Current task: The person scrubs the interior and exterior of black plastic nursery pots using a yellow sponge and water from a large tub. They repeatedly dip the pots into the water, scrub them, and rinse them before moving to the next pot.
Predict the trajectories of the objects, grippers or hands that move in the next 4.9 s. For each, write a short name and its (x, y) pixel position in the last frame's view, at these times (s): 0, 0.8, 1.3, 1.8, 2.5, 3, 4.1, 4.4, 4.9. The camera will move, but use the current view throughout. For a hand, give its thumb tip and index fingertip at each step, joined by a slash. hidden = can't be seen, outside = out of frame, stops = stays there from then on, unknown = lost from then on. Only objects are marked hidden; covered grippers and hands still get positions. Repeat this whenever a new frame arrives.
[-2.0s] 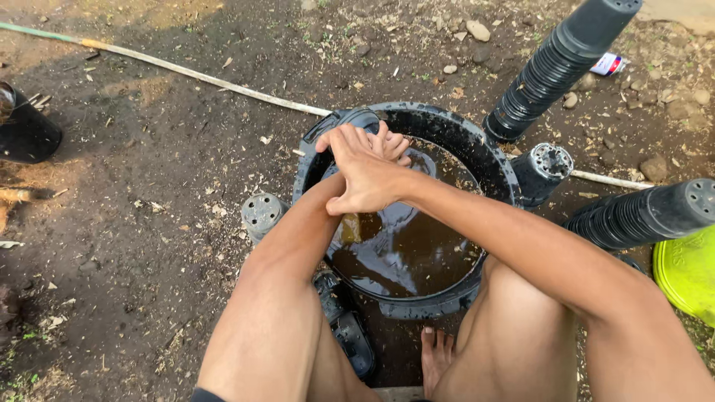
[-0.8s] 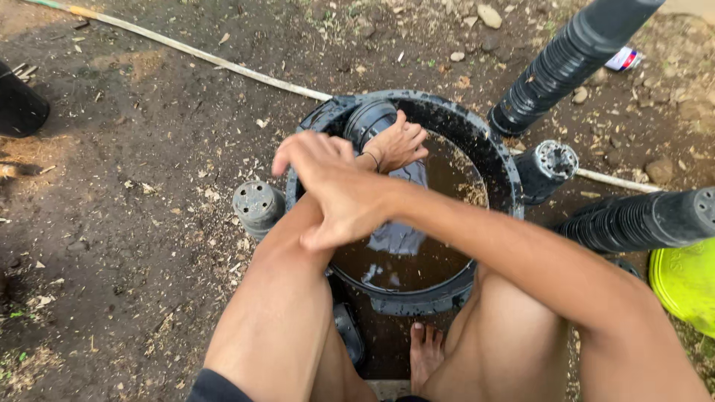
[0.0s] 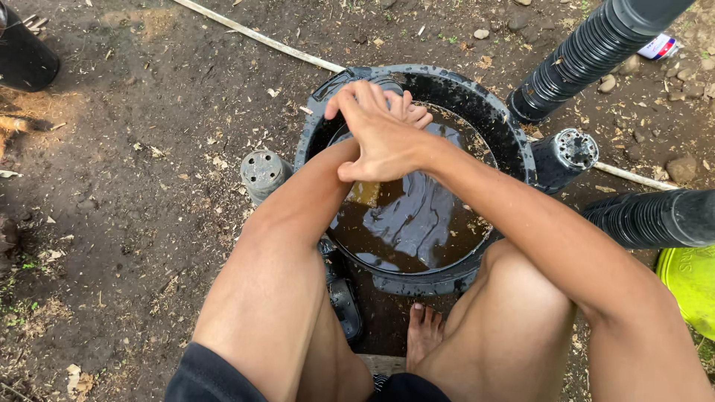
black plastic nursery pot: hidden hidden hidden hidden (391, 110) (398, 116) stops
nested black plastic nursery pots: (380, 92) (388, 97) (394, 99) (392, 104) (367, 98) (374, 105) (381, 113) stops
left hand: (410, 175)/(433, 115) (413, 144)/(424, 132) (436, 138)/(429, 133) (437, 150)/(438, 132) (355, 71)/(340, 75) (348, 71)/(351, 88) (393, 150)/(348, 88) (388, 141)/(355, 90) unknown
right hand: (345, 177)/(328, 114) (328, 206)/(298, 145) (335, 198)/(305, 138) (337, 197)/(309, 133) (422, 134)/(428, 129) (399, 112)/(407, 120) (404, 150)/(417, 148) (394, 146)/(407, 144) (390, 137)/(402, 141)

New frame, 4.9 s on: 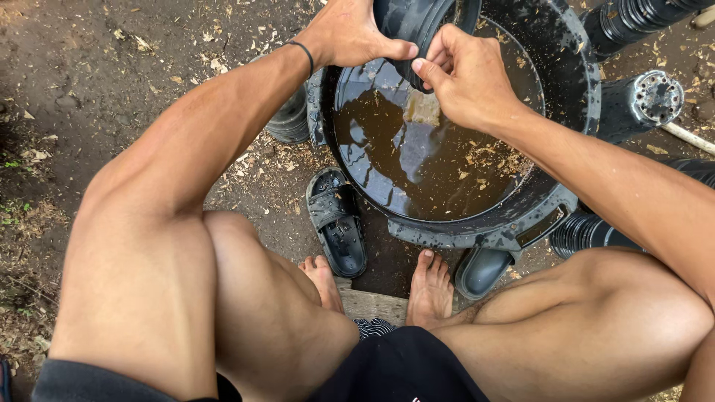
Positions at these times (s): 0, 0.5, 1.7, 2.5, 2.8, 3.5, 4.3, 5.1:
black plastic nursery pot: (438, 28) (442, 30) (439, 37) (442, 26) (446, 23) (430, 30) (388, 36) (435, 92)
nested black plastic nursery pots: (409, 20) (413, 21) (411, 25) (406, 18) (410, 34) (403, 19) hidden (266, 94)
right hand: (417, 60)/(433, 67) (457, 25)/(452, 40) (430, 51)/(436, 56) (422, 54)/(432, 61) (427, 67)/(438, 65) (416, 44)/(419, 61) (427, 46)/(431, 69) (457, 118)/(465, 129)

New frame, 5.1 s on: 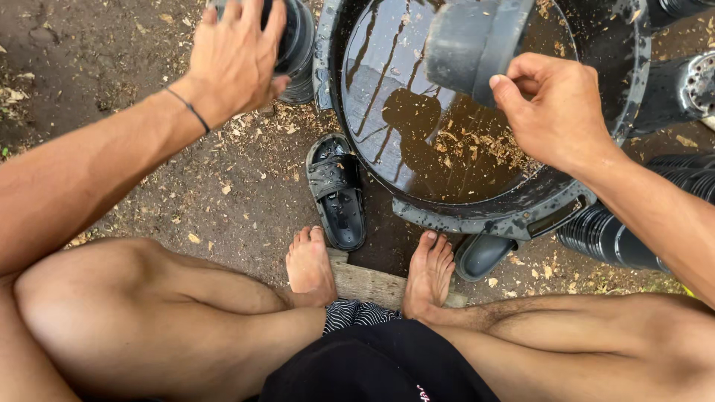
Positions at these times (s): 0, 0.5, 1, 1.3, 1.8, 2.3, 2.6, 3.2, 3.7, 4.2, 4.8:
black plastic nursery pot: (475, 47) (442, 82) (533, 74) (594, 91) (512, 98) (497, 98) (485, 101) (492, 89) (448, 55) (443, 102) (436, 121)
yellow sponge: (479, 56) (479, 56) (479, 56) (479, 56) hidden hidden hidden hidden (542, 79) (533, 74) (484, 77)
left hand: (285, 73)/outside (315, 107)/(328, 73) (416, 178)/(411, 146) (431, 168)/(398, 149) (399, 148)/(421, 127) (397, 133)/(410, 112) (416, 139)/(417, 94) (466, 92)/(439, 76) (434, 107)/(428, 3) (414, 148)/(441, 63) (421, 161)/(440, 77)
right hand: (496, 80)/(503, 94) (489, 129)/(479, 116) (564, 116)/(556, 100) (616, 109)/(613, 95) (557, 129)/(550, 111) (540, 137)/(532, 123) (532, 144)/(523, 128) unknown

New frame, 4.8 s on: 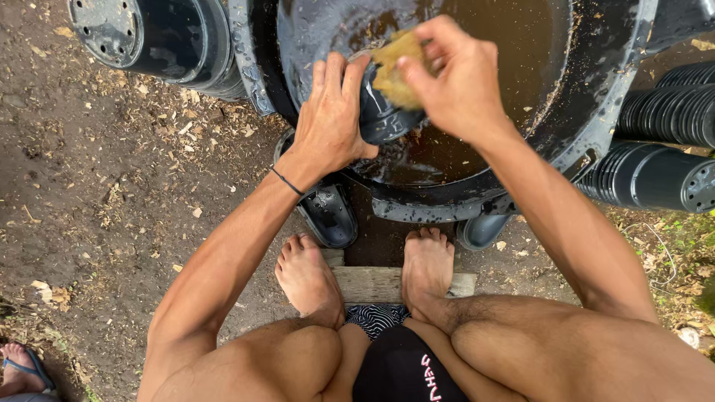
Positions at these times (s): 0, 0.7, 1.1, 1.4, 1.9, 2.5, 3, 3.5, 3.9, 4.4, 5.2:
black plastic nursery pot: (382, 103) (379, 68) (388, 71) (382, 75) (410, 61) (410, 61) (467, 41) (381, 41) (373, 46) (387, 53) (380, 73)
yellow sponge: (400, 69) (380, 113) (480, 63) (487, 78) (493, 81) (510, 78) (495, 86) (474, 71) (457, 58) (447, 44) (455, 93)
left hand: (373, 156)/(366, 58) (381, 132)/(355, 48) (353, 127)/(359, 30) (384, 128)/(340, 46) (371, 116)/(340, 89) (387, 92)/(379, 4) (482, 56)/(436, 1) (384, 32)/(366, 39) (377, 36)/(348, 40) (392, 51)/(347, 60) (387, 110)/(337, 45)
right hand: (405, 67)/(411, 48) (390, 122)/(389, 95) (485, 65)/(500, 49) (488, 83)/(507, 65) (493, 85)/(516, 69) (509, 80)/(536, 64) (500, 83)/(524, 64) unknown

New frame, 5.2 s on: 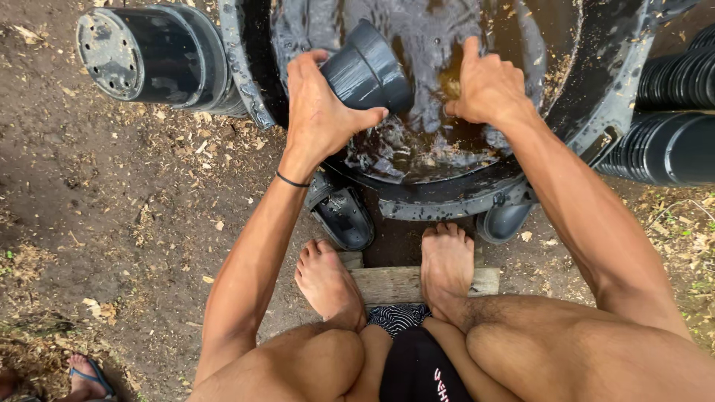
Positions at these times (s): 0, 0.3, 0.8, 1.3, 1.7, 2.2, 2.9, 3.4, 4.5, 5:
black plastic nursery pot: (366, 74) (361, 68) (375, 73) (356, 65) (383, 94) (350, 50) (337, 61) (371, 71) (353, 92) (354, 102)
yellow sponge: (454, 80) (452, 55) (414, 61) (399, 83) (409, 45) (407, 116) (378, 67) (429, 81) (414, 74) (409, 81)
left hand: (378, 110)/(321, 51) (379, 106)/(319, 48) (380, 85)/(335, 60) (367, 83)/(321, 54) (400, 108)/(356, 65) (325, 65)/(293, 48) (339, 84)/(300, 60) (309, 74)/(326, 77) (345, 103)/(321, 83) (347, 107)/(317, 82)
right hand: (447, 106)/(474, 50) (459, 60)/(468, 22) (414, 67)/(425, 38) (404, 111)/(409, 86) (418, 72)/(427, 52) (413, 133)/(424, 117) (389, 96)/(396, 75) (427, 83)/(434, 74) (420, 91)/(423, 68) (418, 102)/(418, 73)

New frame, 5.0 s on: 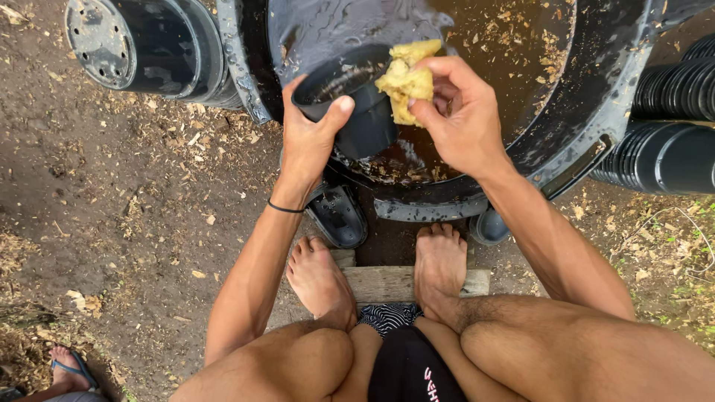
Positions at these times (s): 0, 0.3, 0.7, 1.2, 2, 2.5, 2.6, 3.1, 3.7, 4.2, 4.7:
black plastic nursery pot: (352, 100) (366, 123) (366, 120) (352, 102) (382, 90) (347, 78) (344, 75) (349, 87) (358, 73) (401, 111) (398, 149)
yellow sponge: (408, 80) (420, 72) (422, 64) (392, 88) (428, 61) (397, 123) (425, 90) (428, 65) (347, 108) (439, 44) (415, 94)
left hand: (345, 105)/(315, 80) (332, 111)/(335, 96) (326, 104)/(337, 93) (321, 96)/(324, 85) (355, 120)/(359, 116) (298, 89)/(317, 103) (286, 89)/(310, 96) (303, 94)/(321, 104) (306, 97)/(327, 98) (333, 100)/(348, 102) (372, 169)/(392, 131)
right hand: (416, 102)/(417, 73) (422, 82)/(419, 58) (419, 78)/(416, 54) (405, 114)/(403, 93) (427, 84)/(436, 53) (403, 151)/(394, 134) (425, 123)/(419, 100) (433, 74)/(428, 56) (370, 124)/(359, 105) (444, 58)/(449, 43) (428, 92)/(423, 77)

